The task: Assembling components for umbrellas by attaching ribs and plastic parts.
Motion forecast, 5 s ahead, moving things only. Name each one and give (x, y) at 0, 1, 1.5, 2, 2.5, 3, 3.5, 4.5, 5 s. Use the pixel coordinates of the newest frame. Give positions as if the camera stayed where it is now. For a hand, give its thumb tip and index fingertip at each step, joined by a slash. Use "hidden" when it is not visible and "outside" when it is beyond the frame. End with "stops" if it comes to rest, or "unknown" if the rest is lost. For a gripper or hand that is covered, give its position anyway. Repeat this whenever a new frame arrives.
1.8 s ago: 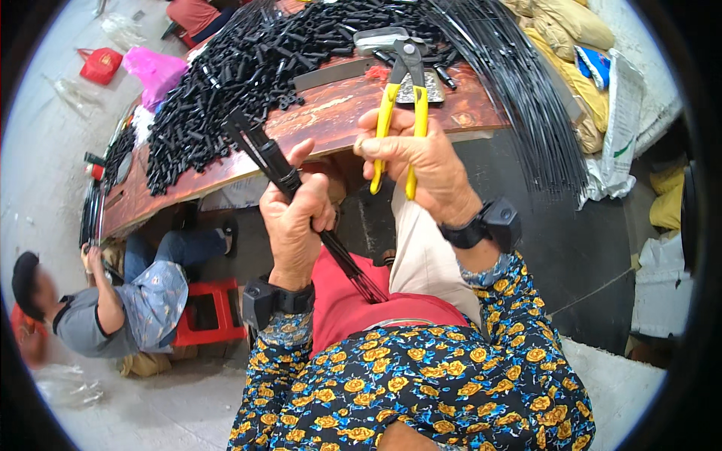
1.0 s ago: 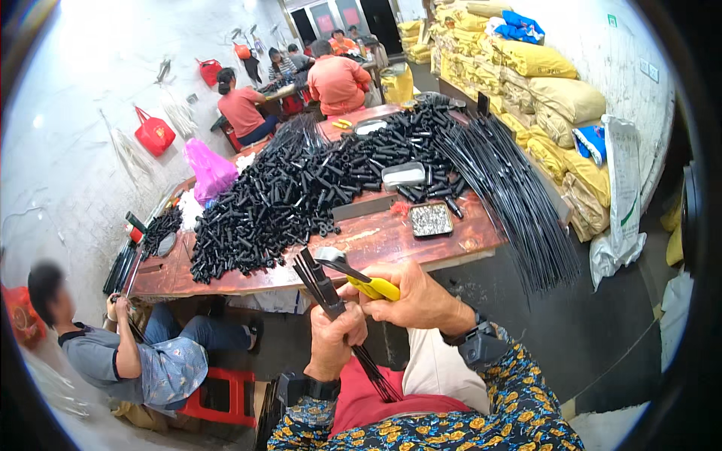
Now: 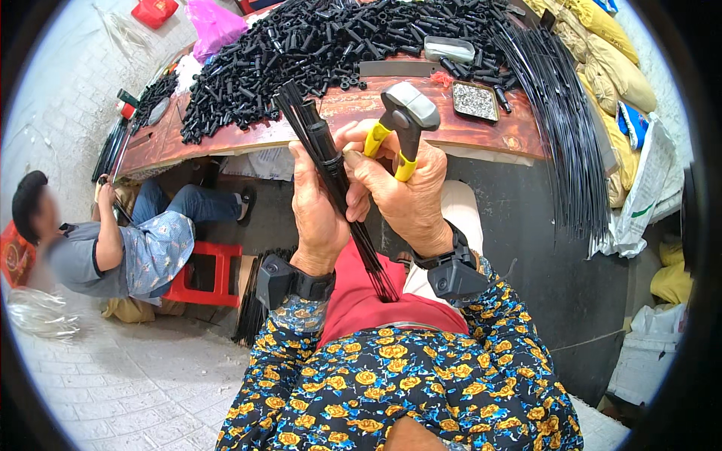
yellow-handled cutting pliers: (400, 130) (384, 112) (395, 169) (391, 166) (394, 168) (395, 166) (394, 180) (382, 131) (402, 107)
bundle of black umbrella ribs with runner: (338, 194) (336, 192) (333, 193) (335, 193) (338, 193) (339, 194) (328, 198) (321, 199) (318, 200)
left hand: (284, 148)/(352, 143) (281, 152)/(361, 131) (272, 146)/(368, 146) unknown
right hand: (354, 157)/(347, 144) (361, 167)/(363, 153) (427, 187)/(414, 158) (433, 180)/(407, 130) (430, 186)/(413, 137) (426, 170)/(430, 156) (418, 195)/(426, 174) (399, 142)/(408, 130) (390, 124)/(393, 110)

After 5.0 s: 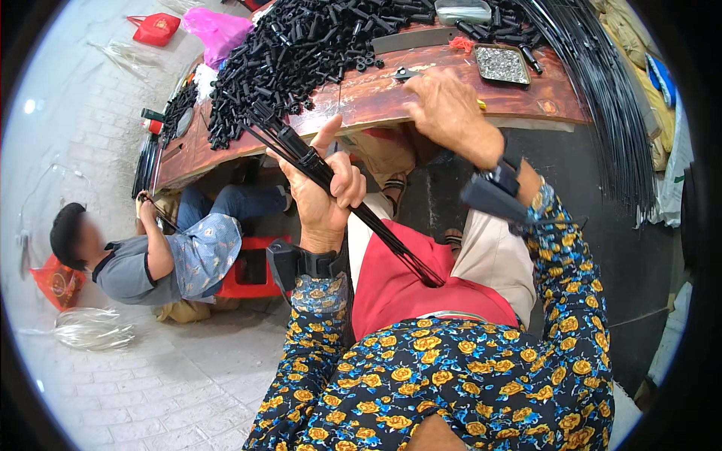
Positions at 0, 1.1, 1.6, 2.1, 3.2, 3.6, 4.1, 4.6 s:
yellow-handled cutting pliers: (420, 81) (433, 89) stops
bundle of black umbrella ribs with runner: (344, 194) (350, 191) (358, 202) (239, 185) (454, 169) (394, 173) (392, 142) (394, 129)
left hand: (266, 152)/(338, 113) (275, 149)/(352, 116) (282, 155)/(345, 125) (136, 147)/(181, 93) (411, 223)/(415, 248) (371, 114)/(359, 74) (379, 83)/(383, 60) (325, 32)/(355, 35)
right hand: (412, 101)/(414, 85) (340, 161)/(339, 162) (344, 165)/(337, 162) (428, 278)/(423, 271) (427, 181)/(431, 180) (414, 241)/(421, 241) (379, 57)/(387, 71) (358, 60)/(354, 49)

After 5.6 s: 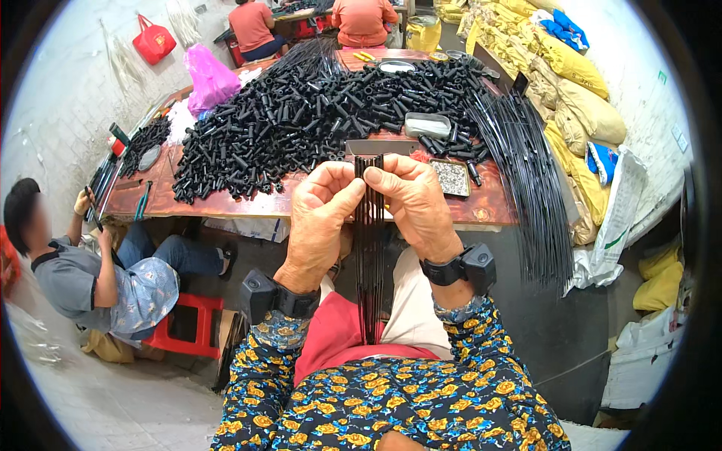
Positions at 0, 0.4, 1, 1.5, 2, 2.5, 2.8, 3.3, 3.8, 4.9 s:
bundle of black umbrella ribs with runner: (370, 248) (370, 248) (369, 244) (374, 243) (379, 241) (380, 241) (378, 242) (380, 241) (372, 240) (374, 217)
left hand: (360, 181)/(358, 173) (344, 173)/(358, 170) (342, 153)/(356, 171) (339, 158)/(352, 163) (350, 153)/(358, 156) (348, 152)/(358, 155) (341, 152)/(356, 154) (347, 157)/(359, 154) (355, 154)/(360, 147) (282, 194)/(277, 188)
right hand: (372, 170)/(371, 171) (375, 175)/(371, 182) (373, 179)/(373, 184) (371, 170)/(371, 174) (375, 167)/(371, 174) (366, 176)/(368, 177) (367, 177)/(359, 168) (367, 170)/(364, 188) (366, 164)/(360, 173) (386, 148)/(373, 149)

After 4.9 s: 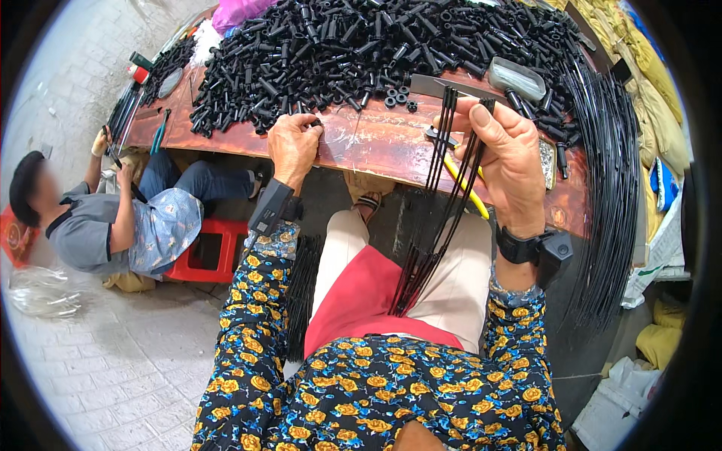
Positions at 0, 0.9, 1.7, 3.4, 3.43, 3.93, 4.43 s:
bundle of black umbrella ribs with runner: (440, 205) (428, 300) (463, 212) (415, 281) (413, 283) (413, 274) (423, 274)
small black plastic notch cap: (317, 124) (353, 82) (318, 131) (395, 114) (391, 116) (391, 122) (405, 130)
left hand: (320, 130)/(314, 122) (326, 67)/(368, 56) (315, 118)/(311, 114) (364, 103)/(391, 84) (360, 104)/(388, 86) (354, 106)/(388, 96) (395, 140)/(416, 108)
right hand: (478, 109)/(456, 103) (429, 208)/(404, 193) (502, 126)/(479, 116) (396, 182)/(388, 190) (393, 183)/(387, 190) (381, 182)/(391, 185) (387, 182)/(398, 186)

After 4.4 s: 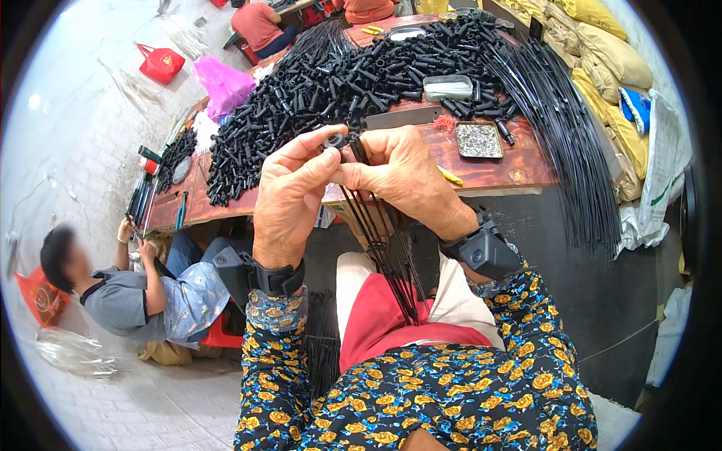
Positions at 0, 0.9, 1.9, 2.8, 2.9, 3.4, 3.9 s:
bundle of black umbrella ribs with runner: (381, 231) (378, 229) (382, 228) (377, 235) (379, 236) (392, 230) (395, 226)
small black plastic notch cap: (335, 142) (336, 143) (337, 151) (343, 141) (350, 138) (372, 127) (381, 126)
left hand: (329, 148)/(340, 129) (328, 151)/(344, 129) (321, 158)/(354, 136) (331, 149)/(334, 121) (342, 146)/(341, 119) (357, 147)/(362, 140) (370, 143)/(374, 145)
right hand: (333, 173)/(344, 178) (350, 156)/(350, 177) (347, 169)/(370, 181) (346, 165)/(353, 167) (347, 164)/(357, 166) (375, 146)/(379, 157) (386, 149)/(386, 165)

